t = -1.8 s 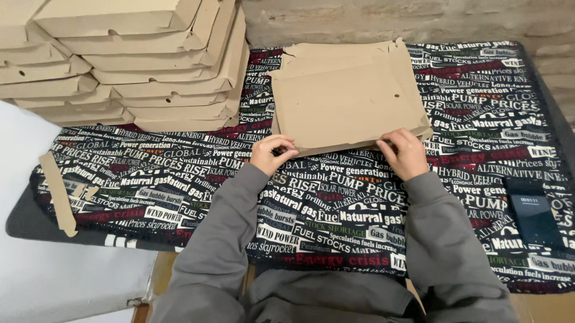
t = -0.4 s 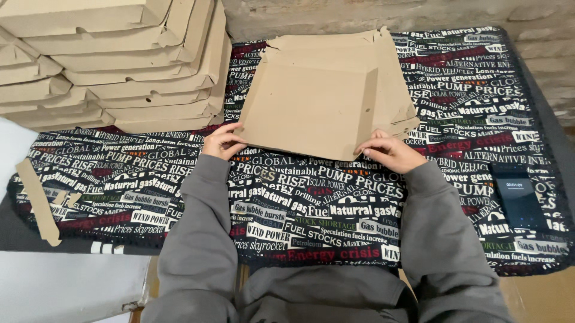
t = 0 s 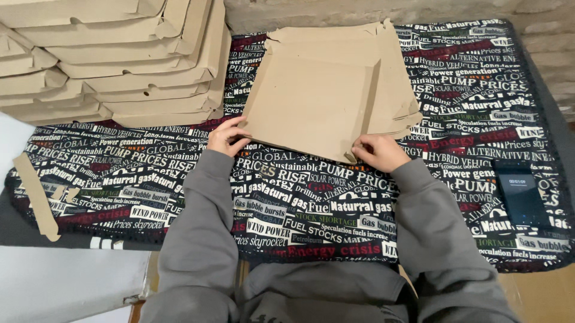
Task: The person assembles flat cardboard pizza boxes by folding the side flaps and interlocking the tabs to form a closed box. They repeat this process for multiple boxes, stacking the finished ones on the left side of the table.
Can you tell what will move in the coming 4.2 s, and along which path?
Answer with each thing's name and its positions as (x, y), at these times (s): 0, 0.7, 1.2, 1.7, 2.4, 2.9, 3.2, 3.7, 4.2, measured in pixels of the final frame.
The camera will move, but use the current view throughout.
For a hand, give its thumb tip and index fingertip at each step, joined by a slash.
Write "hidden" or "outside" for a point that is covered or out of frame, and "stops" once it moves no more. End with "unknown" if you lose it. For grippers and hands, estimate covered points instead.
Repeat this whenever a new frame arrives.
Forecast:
brown cardboard pizza box lid: (310, 105) (308, 105) (309, 104) (314, 108) (331, 174) (328, 175) (328, 174) (332, 177) (335, 171)
left hand: (250, 139)/(252, 132) (252, 141)/(248, 129) (254, 138)/(249, 132) (254, 146)/(248, 143) (240, 168)/(244, 155) (271, 101)/(272, 96) (276, 106)/(278, 97) (271, 113)/(268, 109) (263, 203)/(260, 158)
right hand: (353, 150)/(352, 147) (355, 145)/(352, 144) (356, 162)/(357, 139) (380, 125)/(387, 104) (403, 117)/(405, 107) (402, 117)/(401, 109) (400, 116)/(399, 109) (404, 111)/(399, 108) (415, 103)/(407, 96)

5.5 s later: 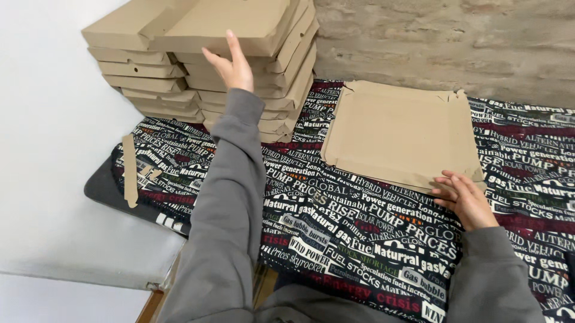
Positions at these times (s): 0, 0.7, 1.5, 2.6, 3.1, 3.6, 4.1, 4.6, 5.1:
brown cardboard pizza box lid: (229, 22) (221, 39) stops
brown cardboard pizza box base: (402, 135) (406, 133) (409, 128) (397, 133) (380, 141) (375, 144) (376, 141) (374, 141) (388, 182)
left hand: (227, 34)/(202, 51) (326, 166)/(330, 157) (339, 163)/(340, 158) (338, 163)/(338, 161) (307, 155)/(310, 151) (380, 215)/(375, 199) (385, 209)/(379, 210) (381, 213)/(375, 203) (340, 246)/(337, 239)
right hand: (454, 178)/(443, 173) (440, 182)/(436, 175) (434, 177)/(436, 174) (442, 178)/(452, 162) (429, 198)/(422, 182) (398, 202)/(400, 196) (395, 200)/(401, 196) (390, 206)/(387, 196) (488, 176)/(485, 174)

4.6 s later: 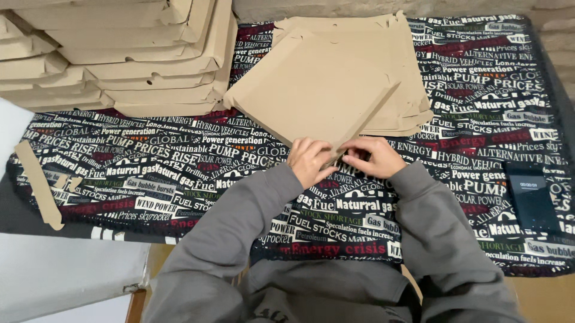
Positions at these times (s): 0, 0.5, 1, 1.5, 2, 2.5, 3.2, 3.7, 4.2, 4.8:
brown cardboard pizza box base: (313, 94) (336, 137) (338, 181) (338, 185) (338, 185) (336, 188) (335, 183) (335, 182) (330, 156) (342, 119)
left hand: (337, 167)/(329, 158) (301, 215)/(296, 207) (253, 183)/(259, 165) (268, 115)/(270, 110) (275, 117)/(275, 108) (276, 119)/(276, 109) (274, 127)/(268, 116) (268, 193)/(253, 196) (252, 183)/(254, 174) outside
right hand: (344, 159)/(339, 149) (434, 106)/(430, 103) (402, 127)/(410, 114) (409, 115)/(404, 110) (405, 118)/(397, 114) (403, 122)/(395, 117) (397, 130)/(397, 110) (408, 201)/(415, 208) (410, 197)/(413, 184) (416, 167)/(425, 155)

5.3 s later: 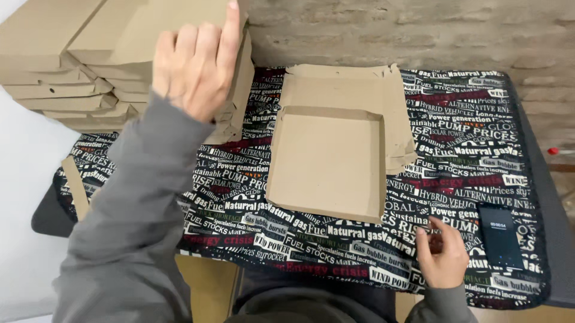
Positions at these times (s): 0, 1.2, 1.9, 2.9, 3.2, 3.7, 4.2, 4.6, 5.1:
brown cardboard pizza box lid: (153, 29) (331, 162) (326, 162) (299, 216) (298, 219) (325, 180) (222, 98) (14, 43) (19, 26)
left hand: (211, 37)/(230, 4) (269, 195)/(258, 181) (274, 194)/(263, 184) (233, 167)/(237, 162) (231, 169)/(227, 156) (267, 236)/(251, 196) (147, 205)/(132, 164) (4, 81)/outside (41, 44)/(11, 52)
right hand: (421, 230)/(430, 218) (380, 192)/(391, 188) (381, 190)/(387, 183) (370, 232)/(371, 216) (368, 232)/(369, 214) (389, 217)/(395, 202) (383, 214)/(366, 192) (373, 225)/(369, 214) (375, 235)/(371, 222)

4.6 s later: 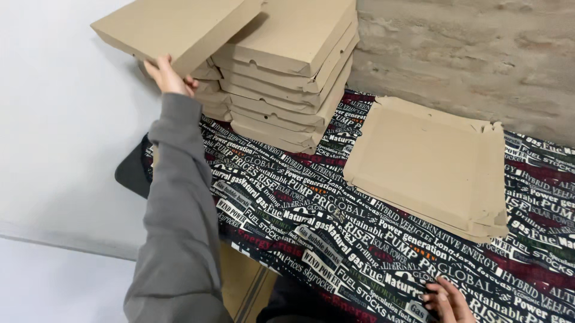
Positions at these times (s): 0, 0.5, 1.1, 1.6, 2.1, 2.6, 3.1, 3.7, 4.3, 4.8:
brown cardboard pizza box lid: (180, 27) (183, 12) (216, 38) stops
brown cardboard pizza box lid: (429, 168) (429, 168) (429, 168) (432, 163) (423, 197) (407, 212) (409, 222) (399, 258) (389, 284) (387, 285)
left hand: (164, 57)/(146, 62) (190, 30)/(167, 32) (345, 174)/(340, 162) (355, 173)/(352, 174) (345, 209)/(352, 214) (344, 251)/(345, 247) (347, 267)/(349, 256) (314, 282)/(313, 283) (306, 293)/(305, 292) (307, 292)/(307, 292)
right hand: (442, 295)/(439, 280) (441, 307)/(438, 289) (428, 307)/(430, 289) (424, 303)/(425, 285) (438, 272)/(475, 258) (427, 272)/(431, 273) (411, 286)/(416, 285) (509, 286)/(521, 279) (502, 262)/(482, 256) (492, 266)/(481, 262)

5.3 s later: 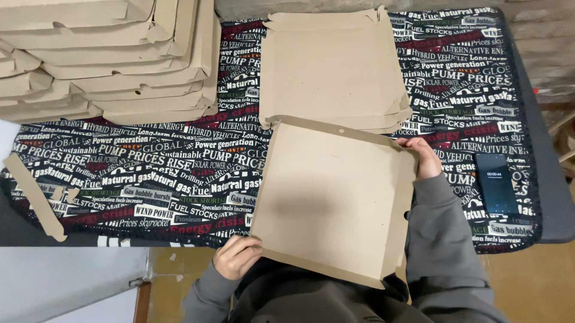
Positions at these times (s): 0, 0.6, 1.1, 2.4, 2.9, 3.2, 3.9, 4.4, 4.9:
brown cardboard pizza box lid: (334, 202) (331, 203) (326, 203) (343, 198) (120, 63) outside outside stops
flat brown cardboard box blank: (332, 69) (332, 69) (332, 69) (332, 69) (332, 69) (332, 69) (335, 72) (348, 100) (337, 140)
left hand: (262, 250)/(260, 250) (254, 230)/(252, 216) (277, 121)/(280, 114) (274, 222)/(265, 177) (94, 148)/(72, 106) (73, 25)/(47, 42) (266, 115)/(269, 115) (275, 145)/(280, 143) (281, 197)/(280, 195)
right hand: (411, 146)/(409, 146) (393, 139)/(389, 135) (400, 140)/(390, 136) (427, 125)/(420, 119) (423, 164)/(412, 152) (409, 172)/(405, 158) (404, 175)/(399, 163) (385, 178)/(412, 147) (374, 181)/(379, 177)

